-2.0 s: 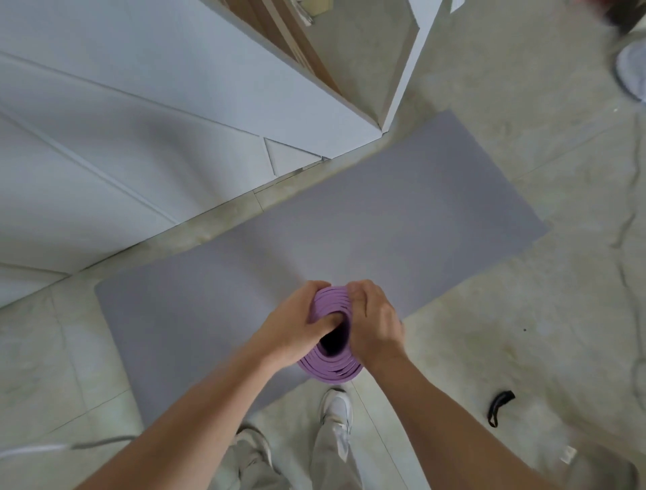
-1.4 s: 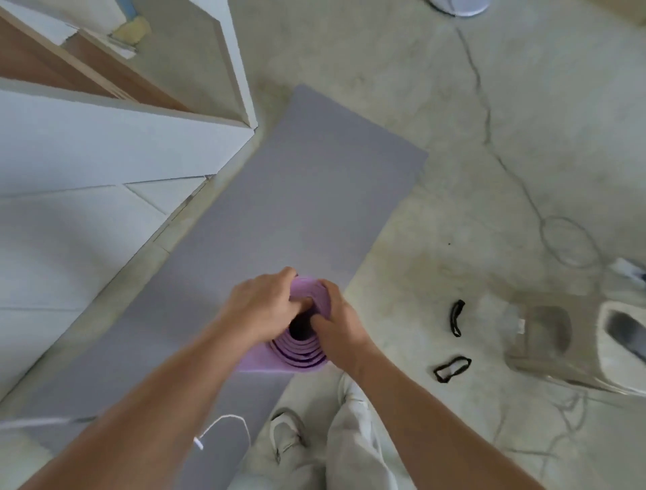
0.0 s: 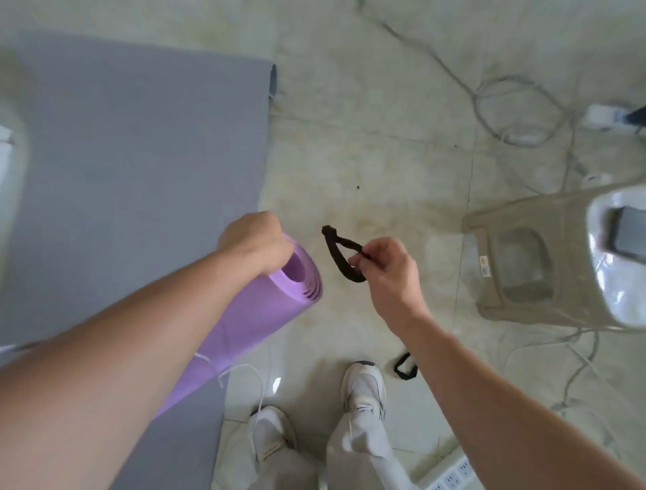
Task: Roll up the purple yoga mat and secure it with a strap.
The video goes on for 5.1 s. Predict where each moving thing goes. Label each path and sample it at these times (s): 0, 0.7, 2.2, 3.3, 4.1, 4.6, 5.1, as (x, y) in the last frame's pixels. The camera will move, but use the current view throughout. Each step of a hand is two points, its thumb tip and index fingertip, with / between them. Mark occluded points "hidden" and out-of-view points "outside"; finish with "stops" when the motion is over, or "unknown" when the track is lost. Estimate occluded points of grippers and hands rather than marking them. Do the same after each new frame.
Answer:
purple yoga mat: (242, 321) outside outside outside outside outside outside
black elastic strap: (343, 255) outside outside outside outside outside outside
left hand: (278, 246)/(269, 247) outside outside outside outside outside unknown

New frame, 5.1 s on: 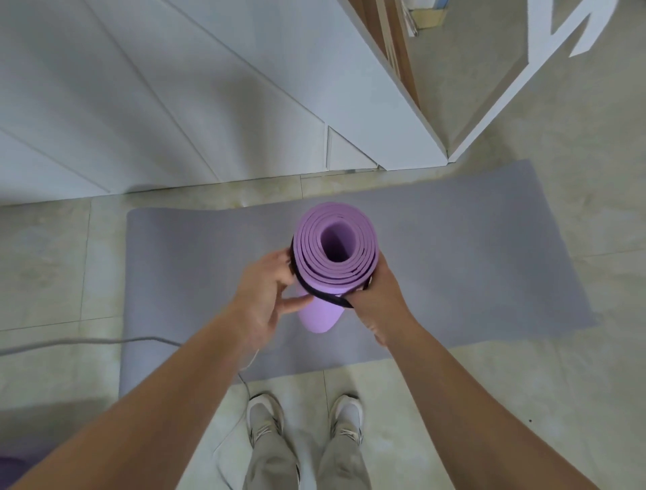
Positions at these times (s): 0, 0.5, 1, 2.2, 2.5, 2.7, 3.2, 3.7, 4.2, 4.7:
purple yoga mat: (331, 271) (332, 280) (331, 287) (360, 279) (391, 278) (377, 254) (373, 243) (369, 238) (349, 267) (178, 263)
black elastic strap: (325, 296) (333, 310) (319, 326) (339, 317) (352, 319) (352, 303) (352, 294) (349, 290) (341, 306) (174, 319)
left hand: (299, 286)/(310, 259) (297, 288)/(295, 301) (291, 306)/(289, 312) (326, 272)/(321, 274) (331, 282)/(329, 293) (330, 275)/(332, 279) (326, 277)/(327, 274) (320, 270)/(328, 274) (348, 208)/(340, 220) (138, 242)/(145, 240)
right hand: (334, 287)/(350, 239) (364, 292)/(368, 283) (344, 299)/(351, 301) (384, 282)/(376, 284) (393, 301)/(386, 301) (382, 283)/(374, 285) (382, 288)/(375, 290) (381, 279)/(380, 265) (387, 207)/(379, 214) (183, 220)/(198, 208)

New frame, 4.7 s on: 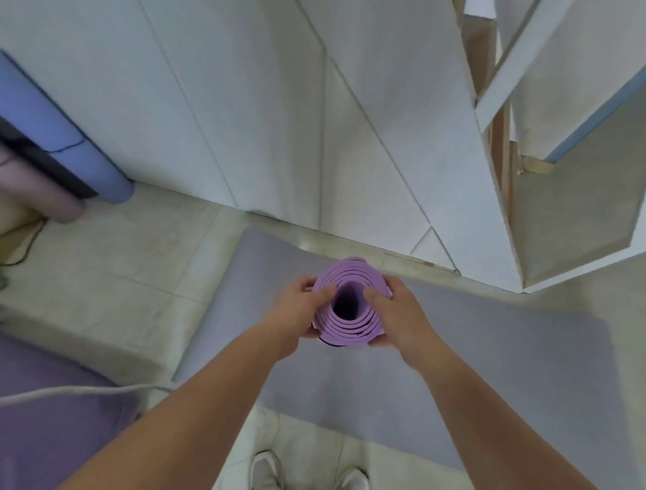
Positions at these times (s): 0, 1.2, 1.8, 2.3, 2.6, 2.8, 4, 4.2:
purple yoga mat: (347, 308) (296, 311) (306, 308) (231, 273) (62, 210) outside outside (6, 141)
black elastic strap: (331, 343) (288, 335) (299, 342) (232, 319) (44, 264) outside hidden hidden
left hand: (334, 286)/(329, 283) (286, 272)/(298, 271) (289, 279)/(289, 280) (147, 257)/(154, 227) outside outside outside outside
right hand: (366, 285)/(369, 277) (264, 300)/(297, 249) (309, 289)/(307, 260) (181, 228)/(173, 207) outside outside outside outside

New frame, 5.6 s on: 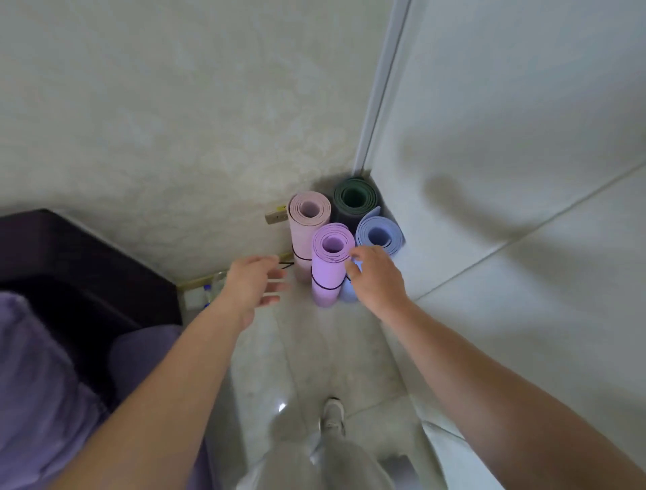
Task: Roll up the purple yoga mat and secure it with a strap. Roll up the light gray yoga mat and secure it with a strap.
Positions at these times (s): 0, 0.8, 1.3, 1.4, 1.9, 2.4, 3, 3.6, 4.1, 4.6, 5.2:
light gray yoga mat: (402, 472) (402, 472) (402, 472) (402, 472) (402, 472) (402, 472) (402, 472) outside outside hidden hidden
left hand: (277, 259)/(281, 263) outside unknown
right hand: (348, 259)/(350, 252) outside unknown

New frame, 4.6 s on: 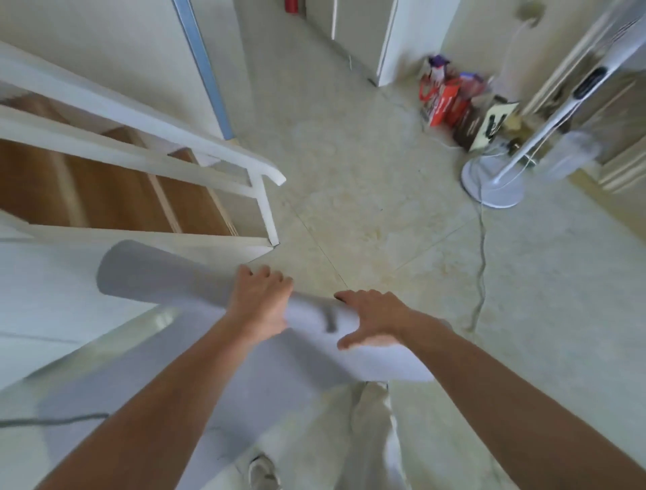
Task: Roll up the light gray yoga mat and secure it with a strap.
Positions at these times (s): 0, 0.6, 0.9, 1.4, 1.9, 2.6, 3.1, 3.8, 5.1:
light gray yoga mat: (257, 354) (50, 437) (77, 458) (16, 486) outside hidden hidden outside (207, 388)
left hand: (276, 327)/(278, 301) (23, 387)/outside (45, 323)/outside outside outside unknown
right hand: (336, 346)/(336, 292) (168, 318)/(136, 261) (122, 369)/(149, 301) (83, 328)/(103, 311) outside unknown

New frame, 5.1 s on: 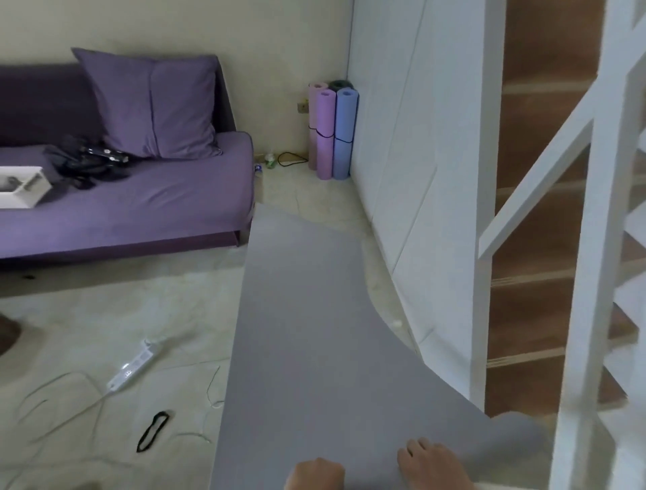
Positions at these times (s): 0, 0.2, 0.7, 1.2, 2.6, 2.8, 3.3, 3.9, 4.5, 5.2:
light gray yoga mat: (318, 364) (340, 391) (367, 439) (356, 479) outside outside outside (359, 481) (355, 464) (352, 445)
left hand: (326, 466)/(328, 449) outside outside outside outside outside outside outside outside outside/(307, 488)

